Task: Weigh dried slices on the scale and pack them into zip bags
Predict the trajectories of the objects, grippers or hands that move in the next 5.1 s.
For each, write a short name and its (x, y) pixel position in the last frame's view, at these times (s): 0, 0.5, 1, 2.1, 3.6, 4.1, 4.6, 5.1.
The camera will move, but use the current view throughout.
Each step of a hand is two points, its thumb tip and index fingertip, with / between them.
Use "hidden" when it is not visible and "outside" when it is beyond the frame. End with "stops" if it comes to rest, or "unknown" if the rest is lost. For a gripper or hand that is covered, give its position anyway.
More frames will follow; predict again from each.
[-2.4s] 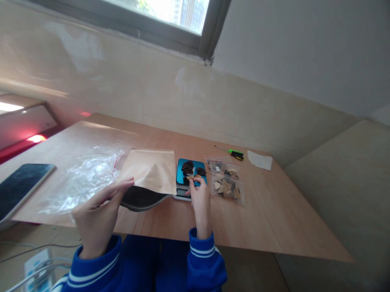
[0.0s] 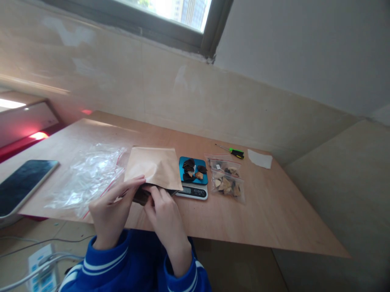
brown kraft paper pouch: (153, 170) (154, 171) (152, 172) (151, 165) stops
clear zip bag with red seal: hidden hidden hidden hidden (143, 165) (179, 176) (164, 193) (162, 193)
large tan dried slice: hidden (145, 198) (214, 187) (204, 179) stops
left hand: (139, 185)/(142, 181) (140, 184)/(143, 181) (134, 182)/(136, 180) (132, 182)/(135, 179) (141, 181)/(142, 173) (166, 193)/(175, 181) (150, 187)/(159, 181) (146, 187)/(156, 179)
right hand: (150, 199)/(142, 191) (158, 198)/(148, 192) (216, 186)/(216, 183) (221, 189)/(219, 188) (181, 188)/(177, 183) (187, 184)/(184, 182) (195, 181)/(196, 173) (191, 179)/(190, 172)

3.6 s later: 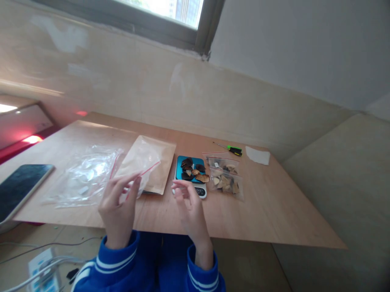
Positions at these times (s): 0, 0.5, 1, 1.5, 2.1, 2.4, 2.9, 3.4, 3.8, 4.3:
clear zip bag with red seal: (139, 166) (176, 176) (162, 194) (159, 193) (159, 194) (159, 193) (160, 194) (158, 194) stops
small bunch of dark and tan dried slices: (188, 175) (188, 175) (188, 175) (188, 176) (192, 174) (195, 171) (160, 188) (153, 197) stops
left hand: (138, 182)/(138, 174) (164, 194)/(173, 181) (147, 188)/(156, 182) (143, 188)/(153, 180) (143, 188)/(152, 180) (143, 187)/(153, 180) (147, 184)/(153, 177) (142, 183)/(149, 177) stops
right hand: (178, 189)/(174, 183) (185, 184)/(181, 181) (193, 180)/(194, 173) (189, 178)/(188, 171) (193, 175)/(190, 171) (195, 173)/(195, 170) (172, 188)/(166, 180) (194, 175)/(198, 164) (193, 172)/(197, 166) (194, 171)/(198, 169)

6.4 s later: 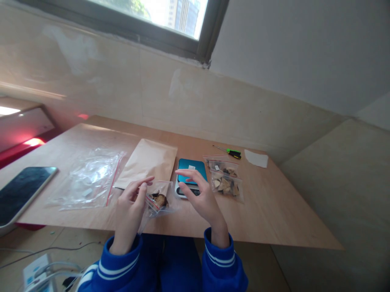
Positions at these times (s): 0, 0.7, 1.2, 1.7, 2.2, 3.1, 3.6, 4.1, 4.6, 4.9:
clear zip bag with red seal: (160, 200) (166, 216) (192, 203) (186, 203) (183, 201) (186, 208) (184, 209) (182, 206) (179, 209) (183, 210)
left hand: (148, 183)/(152, 178) (161, 187)/(166, 184) (177, 193)/(176, 192) (167, 186)/(163, 189) (158, 185)/(157, 187) (181, 199)/(181, 197) (180, 199)/(184, 199) (174, 195)/(175, 195) (173, 195)/(175, 198) (176, 194)/(177, 198)
right hand: (180, 185)/(175, 174) (178, 201)/(177, 195) (224, 187)/(217, 190) (218, 188)/(210, 190) (220, 190)/(211, 195) (195, 194)/(190, 203) (190, 195)/(185, 202) (188, 195)/(184, 199) (187, 198)/(183, 199) (192, 198)/(186, 204)

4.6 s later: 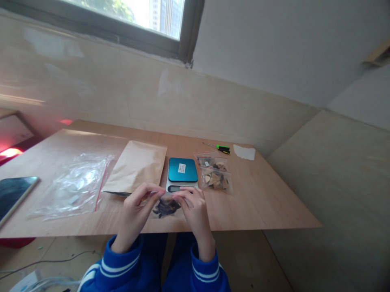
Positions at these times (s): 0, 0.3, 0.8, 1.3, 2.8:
clear zip bag with red seal: (168, 205) (172, 206) (166, 203) (163, 202) (218, 198)
left hand: (161, 192)/(163, 195) (164, 191)/(165, 195) (155, 189)/(154, 190) (137, 184)/(142, 189) (123, 186)/(128, 179)
right hand: (175, 195)/(172, 196) (181, 194)/(175, 200) (185, 194)/(179, 200) (191, 195)/(182, 199) (215, 205)/(221, 192)

